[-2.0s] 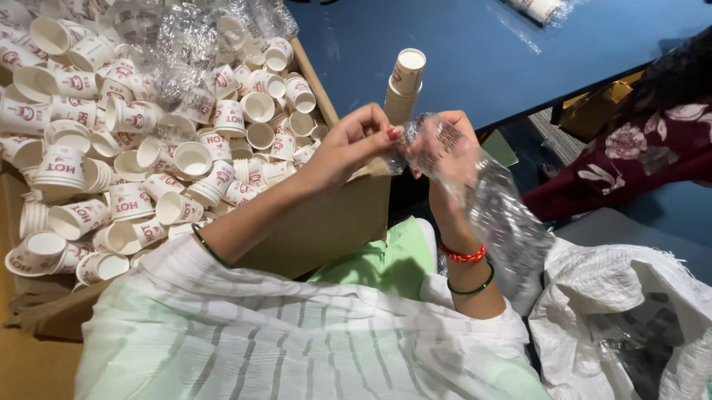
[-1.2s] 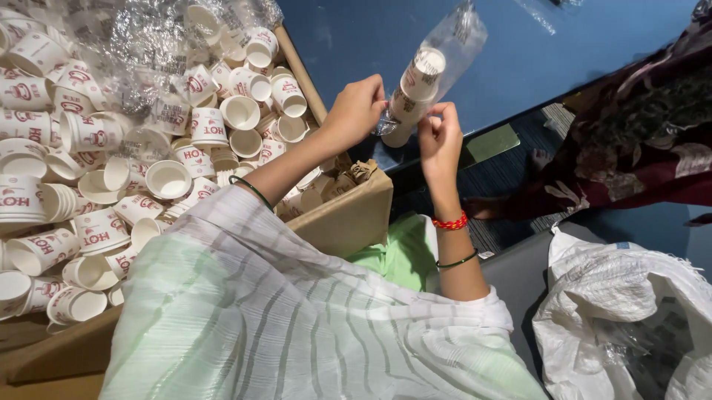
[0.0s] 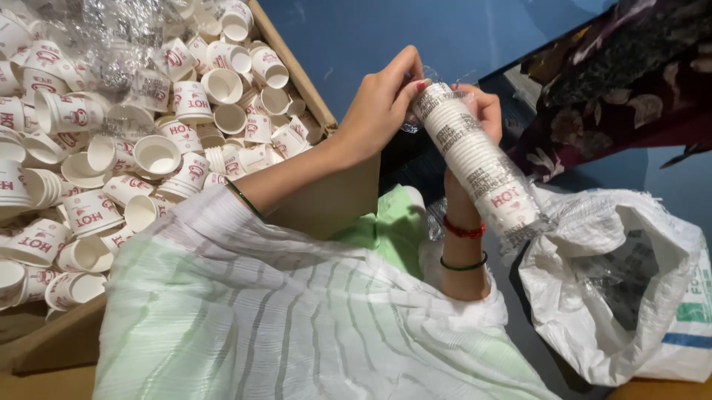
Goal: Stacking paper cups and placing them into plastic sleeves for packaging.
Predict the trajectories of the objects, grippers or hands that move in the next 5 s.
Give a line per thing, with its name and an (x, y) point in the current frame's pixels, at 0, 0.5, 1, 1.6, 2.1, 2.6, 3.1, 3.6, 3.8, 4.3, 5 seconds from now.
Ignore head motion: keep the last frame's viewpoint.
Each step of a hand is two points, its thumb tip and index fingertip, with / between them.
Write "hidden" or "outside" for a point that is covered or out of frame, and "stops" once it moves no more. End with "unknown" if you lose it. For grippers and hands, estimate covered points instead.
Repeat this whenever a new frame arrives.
stack of white paper cups: (476, 158) (398, 202) (441, 219) (457, 234) (420, 251) (407, 251) (403, 278) (407, 297) (352, 277) (363, 256) (336, 276)
clear printed plastic sleeve: (478, 162) (398, 201) (444, 221) (462, 236) (424, 253) (412, 245) (404, 278) (405, 299) (351, 278) (366, 253) (338, 275)
left hand: (424, 83)/(415, 83) (389, 114)/(385, 108) (396, 128)/(408, 108) (411, 156)/(401, 154) (400, 151)/(396, 159) (416, 217)/(426, 196) (405, 227)/(424, 203) (403, 225)/(407, 231) (391, 191)/(390, 212) (382, 176)/(377, 190) (380, 209)/(381, 209)
right hand: (454, 112)/(462, 100) (420, 137)/(398, 146) (445, 187)/(418, 180) (428, 187)/(412, 182) (450, 195)/(434, 201) (477, 209)/(476, 213) (465, 233)/(473, 231) (454, 211)/(453, 211) (430, 212)/(437, 206) (459, 194)/(471, 203) (405, 227)/(406, 215)

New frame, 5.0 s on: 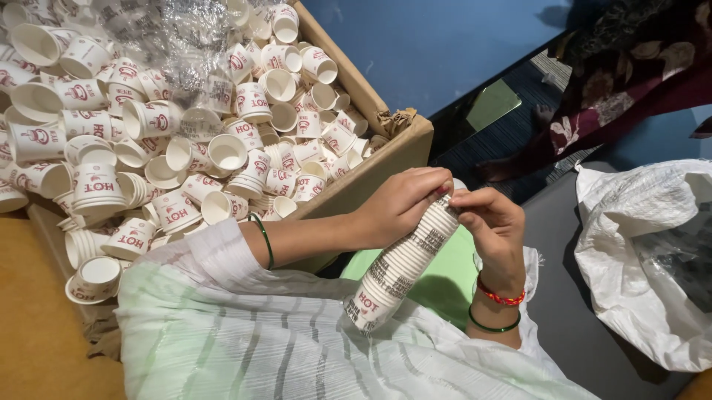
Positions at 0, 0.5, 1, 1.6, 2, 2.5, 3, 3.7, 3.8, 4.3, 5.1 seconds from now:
stack of white paper cups: (403, 262) (462, 235) (406, 136) (399, 141) (449, 165) (524, 100) (440, 34) (439, 2) (419, 5) stops
clear printed plastic sleeve: (403, 262) (462, 237) (403, 133) (397, 138) (453, 163) (526, 99) (440, 34) (439, 2) (419, 5) stops
left hand: (440, 193)/(440, 194) (429, 221)/(474, 191) (447, 191)/(446, 149) (434, 188)/(428, 171) (440, 198)/(434, 149) (424, 234)/(429, 197) (390, 253)/(395, 247) (378, 264)/(380, 250) (375, 271)/(379, 250) (237, 150)/(228, 134) (241, 137)/(189, 74)
right hand: (466, 211)/(466, 199) (464, 184)/(454, 161) (450, 199)/(470, 165) (439, 182)/(457, 151) (416, 195)/(436, 167) (453, 138)/(475, 126) (424, 81)/(442, 65) (428, 62)/(454, 36) (433, 65)/(455, 37) (361, 72)/(359, 57) (234, 102)/(230, 87)

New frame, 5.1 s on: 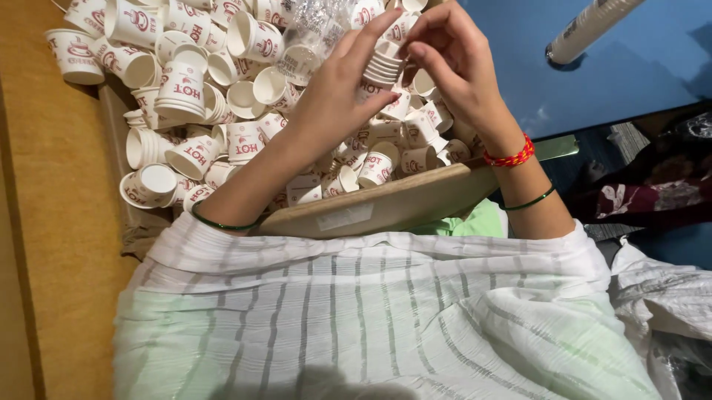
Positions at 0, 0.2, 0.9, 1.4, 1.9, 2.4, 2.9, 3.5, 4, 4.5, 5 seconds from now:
stack of white paper cups: (379, 76) (375, 74) (385, 127) (394, 101) (390, 98) (410, 147) (396, 92) (391, 97) (382, 89) (386, 89) (379, 74)
left hand: (395, 92)/(394, 9) (391, 100)/(385, 50) (392, 157)/(394, 112) (410, 129)/(390, 45) (406, 120)/(387, 47) (408, 175)/(426, 143) (409, 111)/(377, 33) (402, 119)/(379, 70) (392, 112)/(367, 67) (400, 112)/(373, 44) (389, 98)/(368, 36)
right hand: (404, 54)/(409, 38) (423, 27)/(428, 21) (416, 91)/(402, 35) (411, 56)/(412, 24) (413, 55)/(407, 26) (403, 132)/(382, 115) (421, 28)/(428, 36) (411, 144)/(410, 120) (384, 75)/(381, 27) (405, 57)/(384, 29) (421, 85)/(412, 71)

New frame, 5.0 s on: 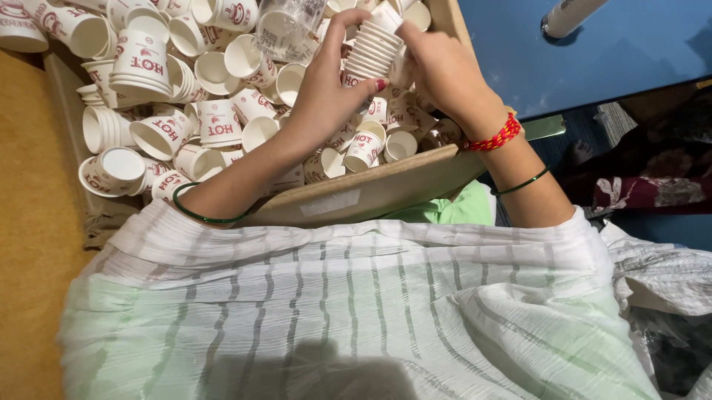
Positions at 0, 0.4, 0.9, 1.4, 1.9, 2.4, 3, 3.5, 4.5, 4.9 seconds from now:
stack of white paper cups: (372, 53) (379, 60) (376, 52) (385, 73) (389, 84) (378, 38) (376, 43) (382, 46) stops
left hand: (381, 80)/(363, 10) (389, 98)/(367, 5) (386, 85)/(368, 14) (390, 102)/(388, 24) (390, 118)/(413, 30) (380, 79)/outside (370, 82)/(374, 1) (373, 84)/outside (384, 82)/outside (378, 84)/outside
right hand: (414, 69)/(406, 54) (412, 19)/outside (400, 73)/(399, 48) (399, 67)/(410, 37) (435, 2)/outside (396, 46)/(394, 32) (385, 163)/(370, 140) outside (399, 43)/(420, 8) (418, 10)/outside

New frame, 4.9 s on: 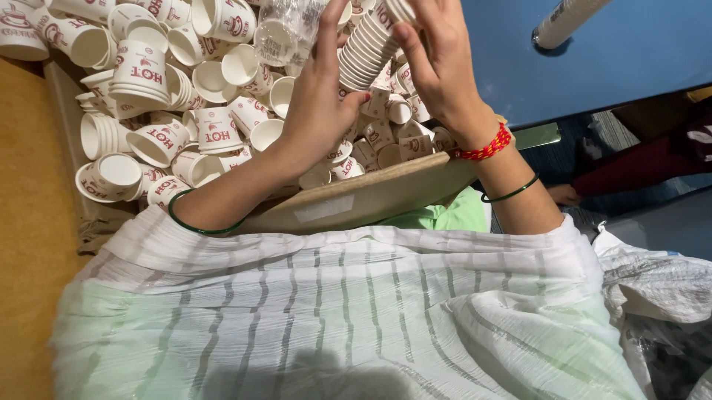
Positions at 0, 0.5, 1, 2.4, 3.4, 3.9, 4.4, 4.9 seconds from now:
stack of white paper cups: (368, 50) (361, 56) (339, 53) (362, 60) (375, 83) (380, 94) (374, 92) (345, 47)
left hand: (368, 92)/(345, 3) (367, 86)/(327, 8) (355, 66)/(316, 20) (377, 79)/(346, 15) (387, 114)/(370, 31) (393, 134)/(386, 40) (387, 122)/(387, 42) (371, 82)/outside
right hand: (401, 20)/outside (386, 122)/(378, 99) (362, 96)/(368, 79) (371, 172)/(338, 157) (392, 55)/(400, 45) (404, 43)/(438, 22) (429, 14)/(435, 23) (414, 62)/outside

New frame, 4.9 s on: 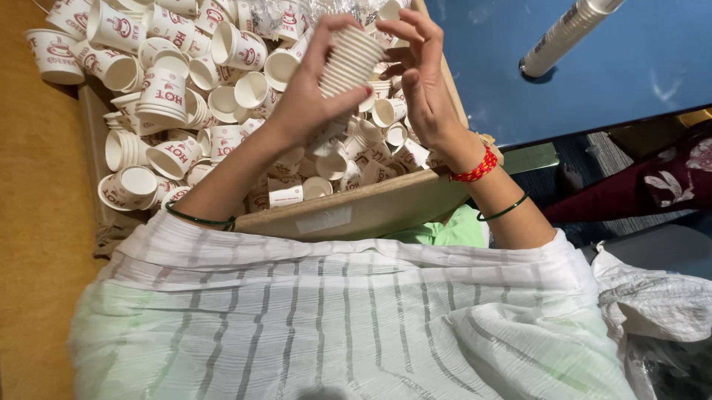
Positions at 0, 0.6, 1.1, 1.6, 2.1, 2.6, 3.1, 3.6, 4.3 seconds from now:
stack of white paper cups: (346, 72) (328, 65) (347, 80) (368, 99) (371, 90) (321, 96) (340, 79) (350, 80) (432, 19)
left hand: (371, 104)/(365, 22) (346, 70)/(321, 16) (357, 99)/(354, 34) (374, 129)/(390, 46) (373, 128)/(383, 36) (336, 58)/(326, 66) (351, 89)/(335, 51) (368, 101)/(349, 27) (341, 30)/(361, 20)
right hand: (406, 86)/(395, 22) (377, 165)/(346, 138) (407, 40)/(431, 7) (408, 46)/(402, 29) (441, 39)/(424, 13) (360, 121)/(333, 98) (402, 42)/(400, 45) (383, 53)/(376, 26) (402, 61)/(420, 17)

